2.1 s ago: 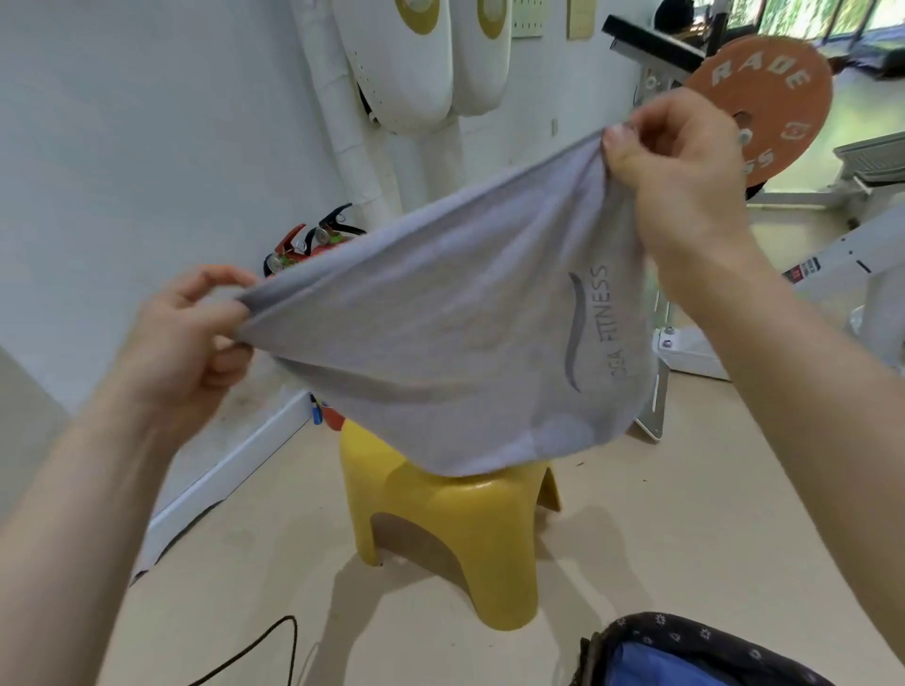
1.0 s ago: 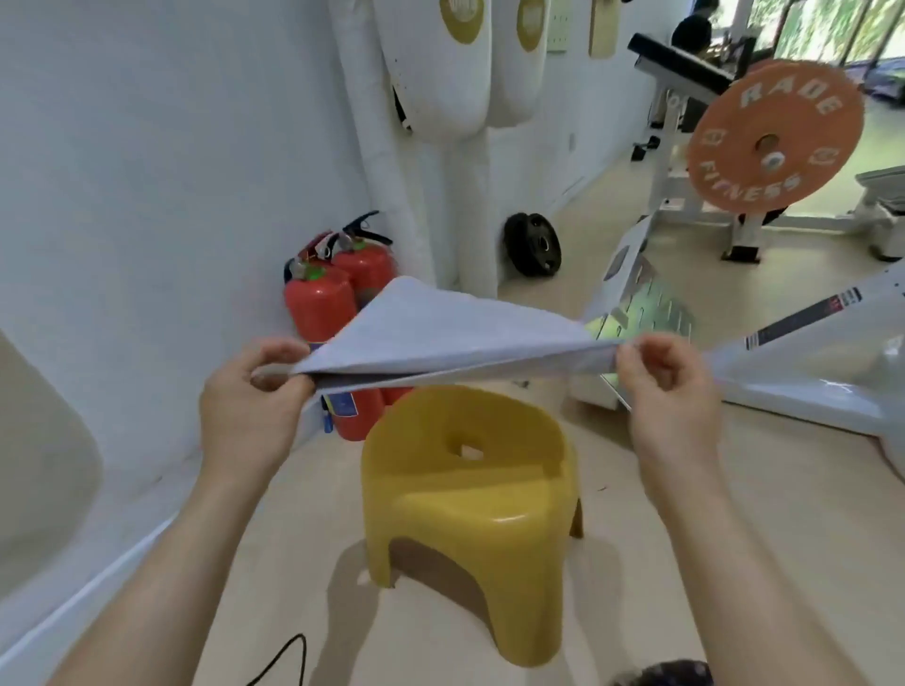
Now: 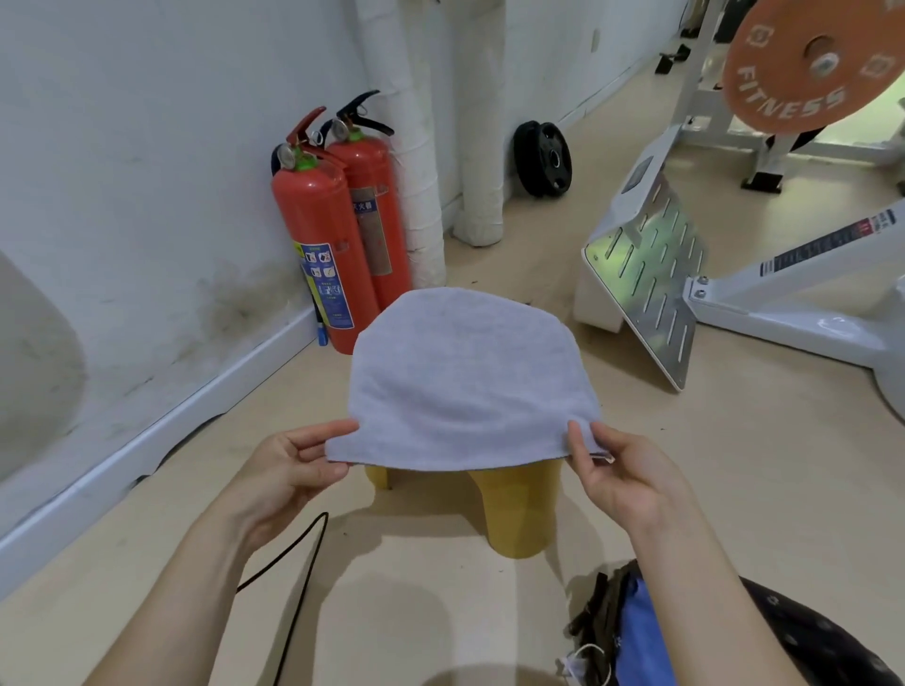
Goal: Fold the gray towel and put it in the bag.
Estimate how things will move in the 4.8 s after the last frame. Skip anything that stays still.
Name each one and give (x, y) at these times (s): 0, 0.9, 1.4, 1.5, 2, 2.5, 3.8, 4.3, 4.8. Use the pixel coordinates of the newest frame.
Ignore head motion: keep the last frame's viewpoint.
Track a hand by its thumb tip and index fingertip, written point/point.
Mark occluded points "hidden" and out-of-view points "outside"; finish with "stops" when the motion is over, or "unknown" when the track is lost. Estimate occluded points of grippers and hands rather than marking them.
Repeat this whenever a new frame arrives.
gray towel: (467, 385) (475, 455) (490, 463) (499, 473) (478, 371) (512, 323) (481, 350) (476, 350) (475, 357)
left hand: (354, 489)/(363, 431) (486, 363)/(495, 354) (497, 394)/(486, 372) (505, 402)/(488, 378) (425, 289)/(427, 219) (529, 198)/(533, 213) (392, 357)/(417, 328) (360, 363)/(382, 351) (387, 342)/(374, 344)
right hand: (580, 422)/(563, 417) (472, 360)/(464, 349) (481, 371)/(509, 338) (480, 370)/(510, 340) (556, 271)/(578, 262) (524, 255)/(508, 214) (581, 388)/(572, 372) (574, 403)/(570, 397) (559, 382)/(564, 385)

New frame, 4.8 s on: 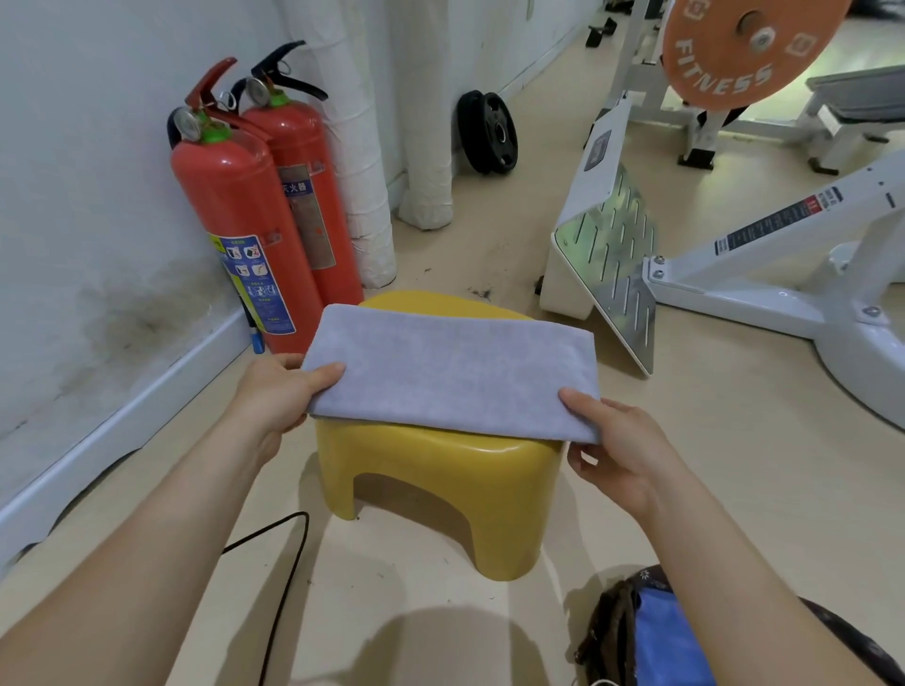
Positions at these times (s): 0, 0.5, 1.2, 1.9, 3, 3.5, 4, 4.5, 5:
gray towel: (455, 373) (454, 371) (661, 397) (777, 439) (702, 673) outside (748, 636) (492, 344) (431, 305)
brown fabric-lined basket: (714, 636) (714, 636) (714, 636) (714, 636) (714, 636) (714, 636) (845, 674) (537, 368) (459, 348)
left hand: (345, 362)/(328, 363) (348, 343)/(324, 315) (657, 357)/(677, 347) (838, 297)/(802, 338) (675, 677)/(702, 579) (676, 660)/(703, 640) (684, 570)/(701, 552) (371, 264)/(400, 215) (421, 317)/(432, 297)
right hand: (557, 398)/(560, 399) (548, 383)/(549, 367) (676, 347)/(644, 337) outside/(843, 398) outside/(752, 620) (841, 684)/(833, 597) outside (747, 300)/(698, 298) (634, 259)/(615, 290)

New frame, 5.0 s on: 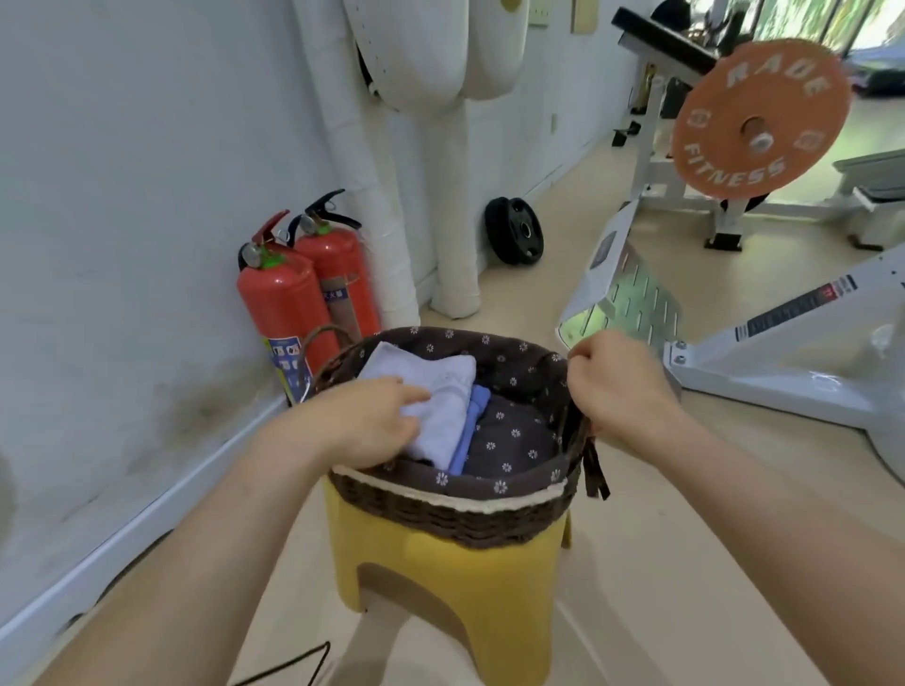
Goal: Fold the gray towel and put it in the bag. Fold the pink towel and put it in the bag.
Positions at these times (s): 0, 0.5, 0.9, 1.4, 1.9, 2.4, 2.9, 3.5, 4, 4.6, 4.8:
gray towel: (424, 399) (396, 400) (391, 409) stops
left hand: (405, 413)/(422, 393) (450, 392)/(453, 356) (659, 168)/(727, 163) unknown
right hand: (591, 362)/(578, 388) (533, 361)/(531, 326) (824, 182)/(763, 102) unknown

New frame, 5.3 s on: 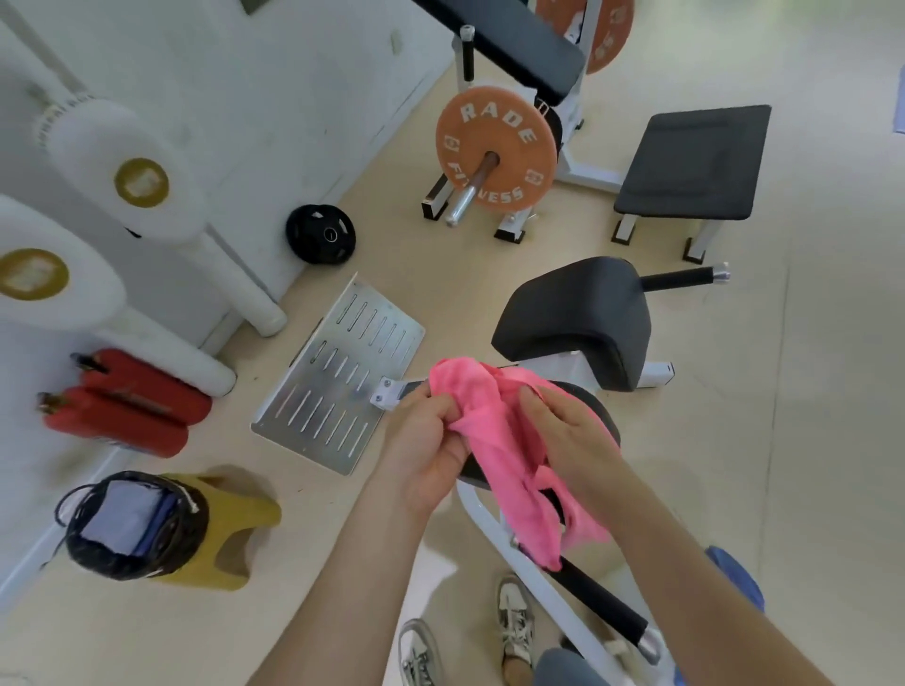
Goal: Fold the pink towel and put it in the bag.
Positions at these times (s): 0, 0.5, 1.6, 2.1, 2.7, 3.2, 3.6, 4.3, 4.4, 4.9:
pink towel: (502, 446) (477, 445) (477, 461) (452, 503) (461, 486) (447, 480) (445, 482) (503, 286) (513, 252) (527, 432)
left hand: (455, 426)/(472, 387) (373, 397)/(382, 335) (470, 443)/(476, 456) (474, 418)/(469, 406) (458, 381)/(492, 400) (456, 393)/(456, 375) (456, 381)/(450, 381) (416, 308)/(386, 327) (402, 272)/(380, 284) (416, 467)/(427, 495)
right hand: (520, 393)/(493, 401) (496, 370)/(511, 411) (443, 367)/(464, 397) (438, 396)/(445, 408) (476, 383)/(450, 392) (465, 381)/(436, 386) (450, 392)/(434, 389) (624, 156)/(606, 159) (673, 146)/(656, 142) (626, 482)/(618, 483)

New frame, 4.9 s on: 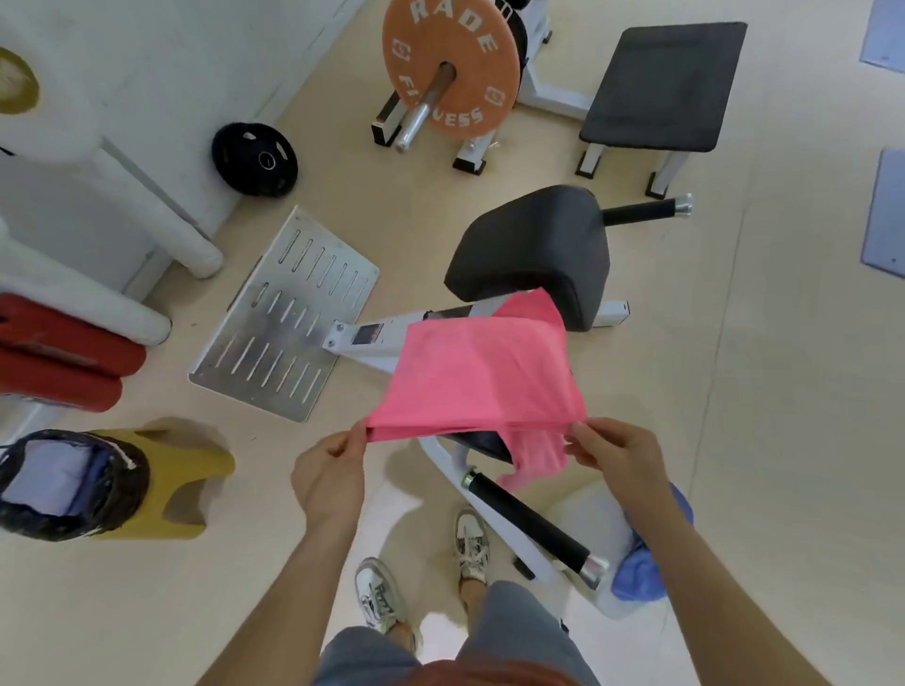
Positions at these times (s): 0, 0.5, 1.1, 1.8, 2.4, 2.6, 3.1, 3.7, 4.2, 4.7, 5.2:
pink towel: (478, 379) (473, 389) (479, 374) (476, 438) (484, 415) (487, 422) (506, 420) (479, 371) (495, 391) (505, 445) (497, 407)
left hand: (358, 420)/(369, 449) (376, 433)/(361, 435) (365, 438)/(361, 361) (377, 514)/(385, 478) (485, 461)/(507, 403) (483, 431)/(497, 411) (500, 403)/(510, 385) (429, 230)/(444, 229) (466, 406)/(471, 369) (444, 511)/(472, 472) (409, 380)/(400, 360)
right hand: (576, 428)/(568, 429) (552, 450)/(550, 439) (590, 378)/(577, 371) (553, 489)/(553, 482) (500, 430)/(509, 394) (498, 422)/(510, 390) (501, 398)/(512, 372) (523, 335)/(498, 315) (490, 327)/(493, 334) (594, 268)/(567, 286) (606, 370)/(587, 367)

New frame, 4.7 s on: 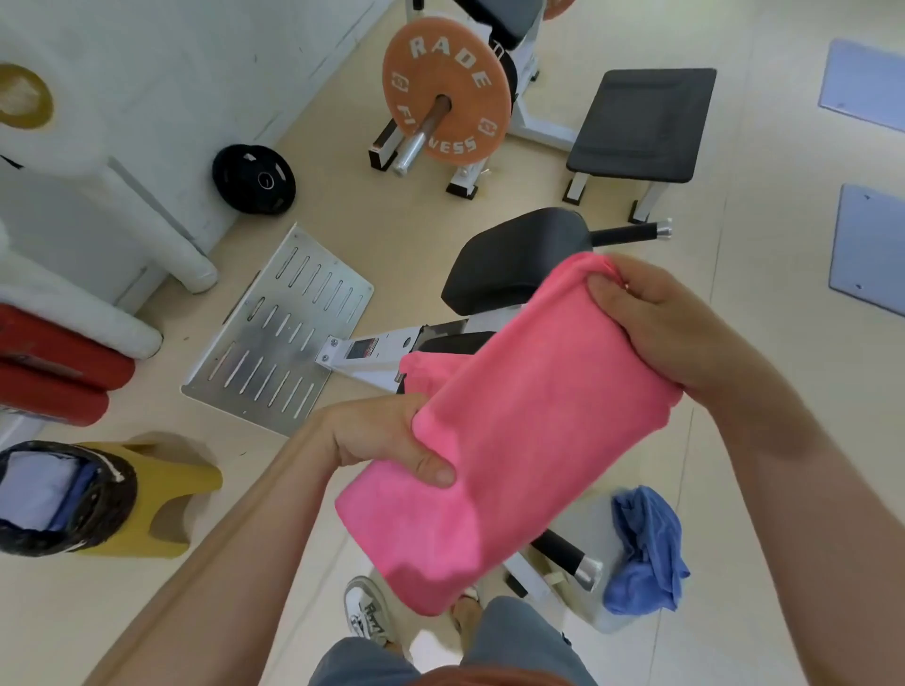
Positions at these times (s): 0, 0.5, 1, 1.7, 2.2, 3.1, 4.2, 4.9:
pink towel: (509, 431) (495, 410) (491, 409) (498, 413) (456, 399) (485, 487) (519, 431) (498, 409)
left hand: (455, 491)/(476, 461) (412, 382)/(402, 365) (399, 379)/(394, 382) (423, 418)/(430, 384) (444, 421)/(440, 419) (463, 416)/(477, 436) (513, 424)/(512, 418) (470, 388)/(451, 350)
right hand: (588, 272)/(563, 289) (596, 375)/(578, 373) (602, 370)/(587, 374) (550, 388)/(559, 370) (465, 374)/(451, 333) (531, 455)/(523, 445) (560, 375)/(572, 371) (520, 416)/(545, 389)

